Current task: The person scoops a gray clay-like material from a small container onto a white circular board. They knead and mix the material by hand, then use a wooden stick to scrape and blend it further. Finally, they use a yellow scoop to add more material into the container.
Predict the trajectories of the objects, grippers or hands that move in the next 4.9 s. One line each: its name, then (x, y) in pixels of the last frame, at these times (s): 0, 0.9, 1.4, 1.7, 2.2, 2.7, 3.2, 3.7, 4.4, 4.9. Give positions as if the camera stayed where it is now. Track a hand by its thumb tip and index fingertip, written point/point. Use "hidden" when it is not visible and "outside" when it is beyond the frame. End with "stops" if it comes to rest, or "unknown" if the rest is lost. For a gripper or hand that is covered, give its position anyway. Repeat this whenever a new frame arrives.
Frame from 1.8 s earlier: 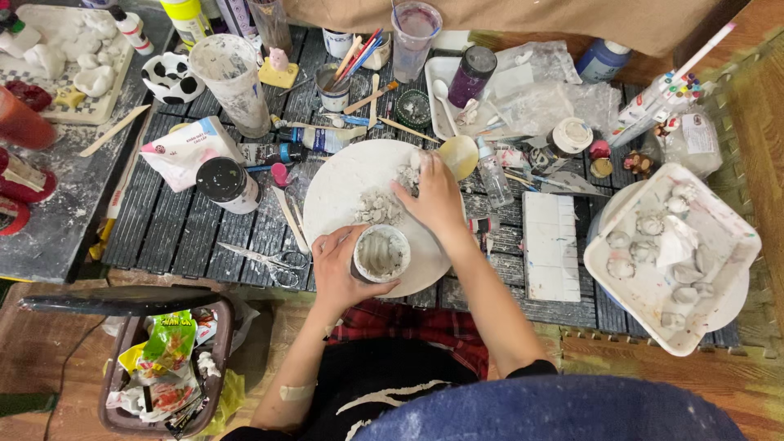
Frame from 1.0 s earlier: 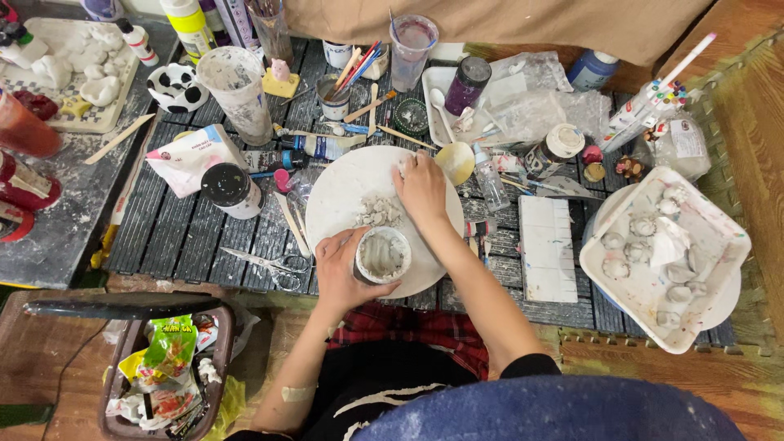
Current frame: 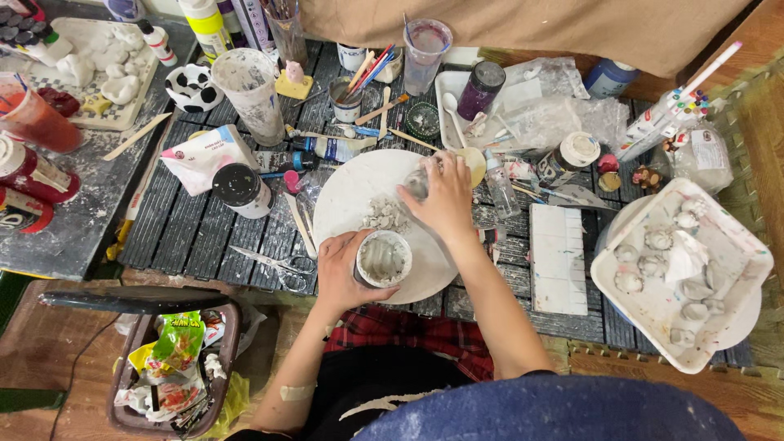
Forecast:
small white patterned container: (383, 260) (372, 255) (370, 256) (380, 253) (409, 245) (408, 251) (397, 259) (401, 261) (396, 258) (387, 264)
large gray clay lump: (421, 181) (410, 179) (427, 189) (399, 171) (399, 171) (399, 171) (399, 171) (408, 163) (393, 164) (405, 173)
left hand: (395, 287)/(372, 233) (380, 286)/(364, 228) (378, 288)/(362, 228) (388, 283)/(368, 233) (395, 262)/(391, 223) (404, 279)/(401, 227) (402, 295)/(401, 232) (404, 296)/(399, 230) (404, 288)/(387, 227) (395, 296)/(390, 234)
right hand: (402, 189)/(426, 164) (403, 173)/(411, 173) (419, 182)/(444, 147) (370, 280)/(379, 245) (387, 270)/(392, 251) (385, 274)/(395, 268) (385, 288)/(403, 282) (395, 180)/(409, 149) (370, 175)/(385, 141) (409, 290)/(408, 258)

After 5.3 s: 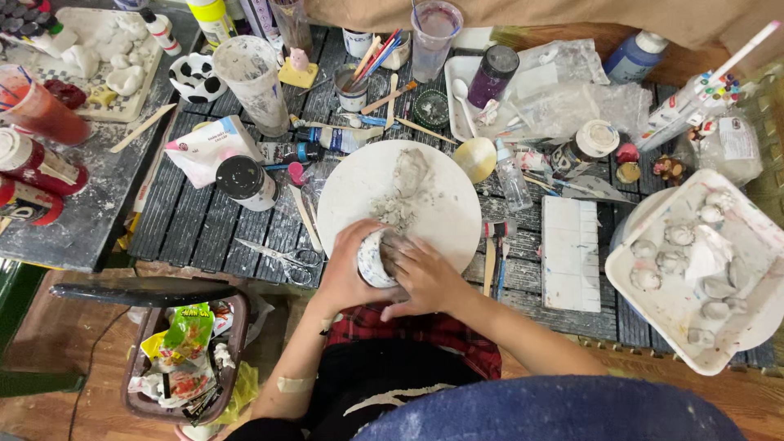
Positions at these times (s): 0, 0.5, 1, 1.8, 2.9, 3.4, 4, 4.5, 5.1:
small white patterned container: (379, 258) (382, 257) (391, 262) (389, 263) (383, 258) (370, 242) stops
large gray clay lump: (410, 172) (410, 172) (410, 172) (410, 172) (399, 167) (398, 162) (406, 156) (421, 164) (399, 168)
left hand: (397, 292)/(380, 228) (390, 276)/(385, 227) (394, 277)/(393, 231) (396, 281)/(395, 234) (396, 290)/(385, 228) (384, 271)/(371, 213) stops
right hand: (385, 316)/(387, 257) (371, 287)/(387, 254) (375, 287)/(391, 263) (377, 292)/(389, 275) (377, 187)/(386, 136) (377, 161)/(395, 154) (394, 183)/(406, 150) (410, 179)/(428, 149) (379, 179)/(397, 150)

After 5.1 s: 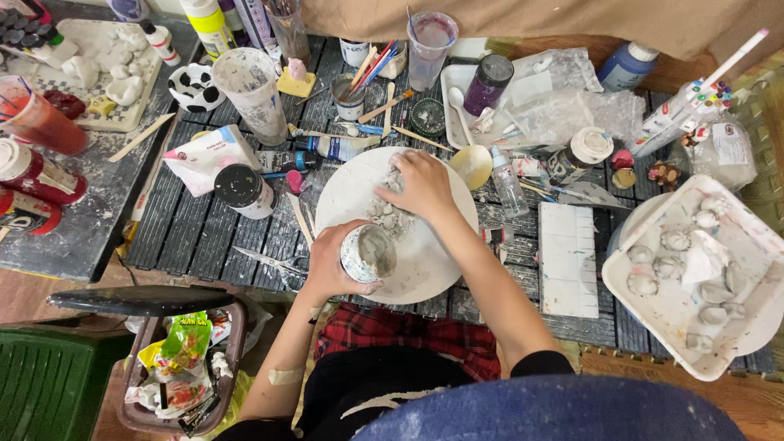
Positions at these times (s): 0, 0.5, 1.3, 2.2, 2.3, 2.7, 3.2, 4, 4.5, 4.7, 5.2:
large gray clay lump: (397, 179) (394, 175) (434, 154) (424, 172) (426, 176) (406, 177) (398, 173) stops
left hand: (380, 283)/(369, 226) (379, 280)/(366, 224) (379, 283)/(366, 227) (380, 285)/(365, 228) (380, 286)/(365, 229) (380, 286)/(365, 229) (378, 277)/(340, 219) (397, 288)/(375, 260) (391, 258)/(401, 271) (385, 255)/(399, 278) (357, 256)/(377, 269)
right hand: (378, 189)/(396, 161) (381, 178)/(399, 174) (420, 159)/(427, 153) (418, 175)/(427, 165) (421, 177)/(425, 167) (406, 198)/(402, 160) (414, 249)/(400, 241) (385, 291)/(389, 244) (382, 294)/(384, 256) (381, 295)/(380, 264) (371, 290)/(375, 267)

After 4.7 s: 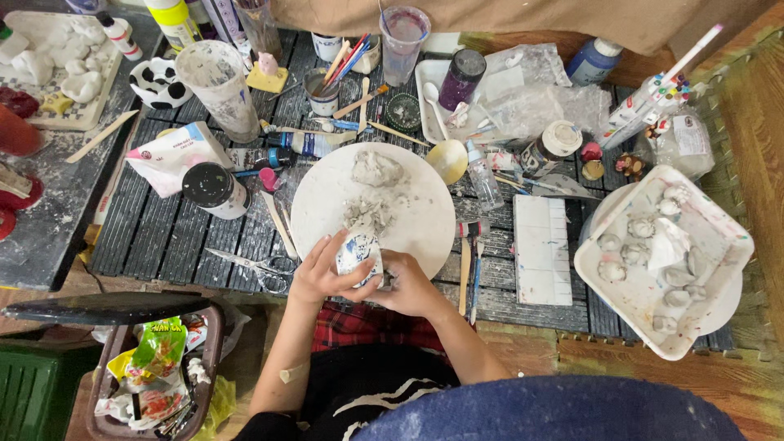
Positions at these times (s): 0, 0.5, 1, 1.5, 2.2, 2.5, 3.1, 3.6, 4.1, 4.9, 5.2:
small white patterned container: (359, 258) (339, 258) (324, 245) (336, 246) (325, 248) (367, 260) (361, 254) (360, 263) (372, 266) (361, 269) (328, 249)
large gray clay lump: (376, 169) (376, 169) (373, 169) (370, 167) (386, 172) (386, 172) (386, 172) (386, 172) (386, 172) (386, 172) (399, 175)
left hand: (366, 252)/(381, 276) (338, 255)/(358, 268) (360, 261)/(293, 229) (367, 257)/(312, 231) (342, 278)/(313, 214) (383, 298)/(362, 228) (382, 281)/(362, 223) (367, 288)/(369, 231) (365, 283)/(362, 232) (350, 283)/(349, 244) (294, 253)/(325, 227)
right hand: (363, 293)/(361, 263) (353, 289)/(356, 265) (366, 186)/(379, 143) (358, 181)/(384, 153) (388, 217)/(386, 197) (381, 255)/(382, 207) (366, 243)/(373, 210) (367, 244)/(379, 205) (376, 243)/(378, 216) (389, 233)/(396, 201) (393, 198)/(408, 149)

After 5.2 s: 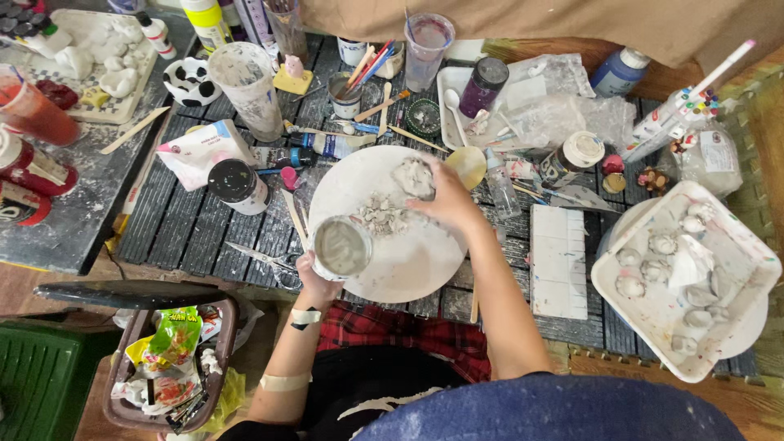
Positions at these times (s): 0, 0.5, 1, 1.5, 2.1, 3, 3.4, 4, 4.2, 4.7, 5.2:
small white patterned container: (342, 247) (345, 244) (341, 238) (356, 244) (362, 245) (354, 230) (359, 241) (354, 236) (344, 228) (335, 223) (320, 238)
large gray clay lump: (415, 176) (417, 180) (411, 181) (411, 181) (411, 181) (410, 171) (412, 177) (426, 174) (427, 176) (425, 171) (368, 171)
left hand: (309, 249)/(340, 226) (317, 251)/(341, 226) (306, 233)/(347, 219) (377, 276)/(343, 211) (388, 276)/(351, 216) (378, 261)/(344, 202) (380, 274)/(349, 212) (375, 268)/(344, 209) (368, 257)/(329, 201) (356, 250)/(325, 200) (333, 262)/(312, 223)
right hand: (408, 199)/(425, 152) (414, 199)/(425, 161) (430, 205)/(449, 177) (387, 264)/(389, 236) (410, 219)/(425, 195) (394, 164)/(410, 159) (393, 184)/(417, 155) (412, 180)/(426, 161) (410, 178)/(432, 166) (409, 174)/(428, 155) (376, 240)/(382, 201)

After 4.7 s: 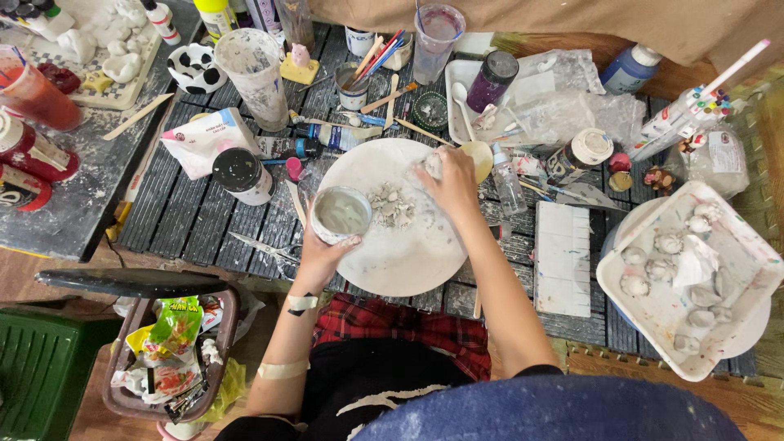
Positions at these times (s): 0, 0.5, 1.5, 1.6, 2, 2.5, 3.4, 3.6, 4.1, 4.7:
small white patterned container: (341, 216) (325, 231) (309, 265) (308, 265) (345, 253) (379, 247) (377, 248) (355, 255) (332, 238) (342, 262)
large gray clay lump: (432, 165) (373, 164) stops
pile of gray clay crumbs: (391, 206) (383, 209) (374, 222) (375, 223) (388, 220) (387, 224) (380, 244) (361, 254) (333, 235) (343, 258)
left hand: (361, 243)/(330, 193) (338, 255)/(317, 215) (302, 287)/(299, 248) (302, 286)/(300, 246) (368, 284)/(330, 225) (402, 272)/(369, 220) (395, 275)/(363, 222) (369, 284)/(354, 225) (332, 259)/(334, 206) (335, 285)/(351, 233)
right hand: (416, 169)/(436, 149) (381, 234)/(389, 195) (360, 237)/(366, 219) (363, 230)/(367, 219) (381, 221)/(392, 216) (400, 212)/(385, 217) (434, 180)/(417, 192) (425, 178)/(426, 181) (394, 222)/(391, 212) (387, 208)/(379, 204)

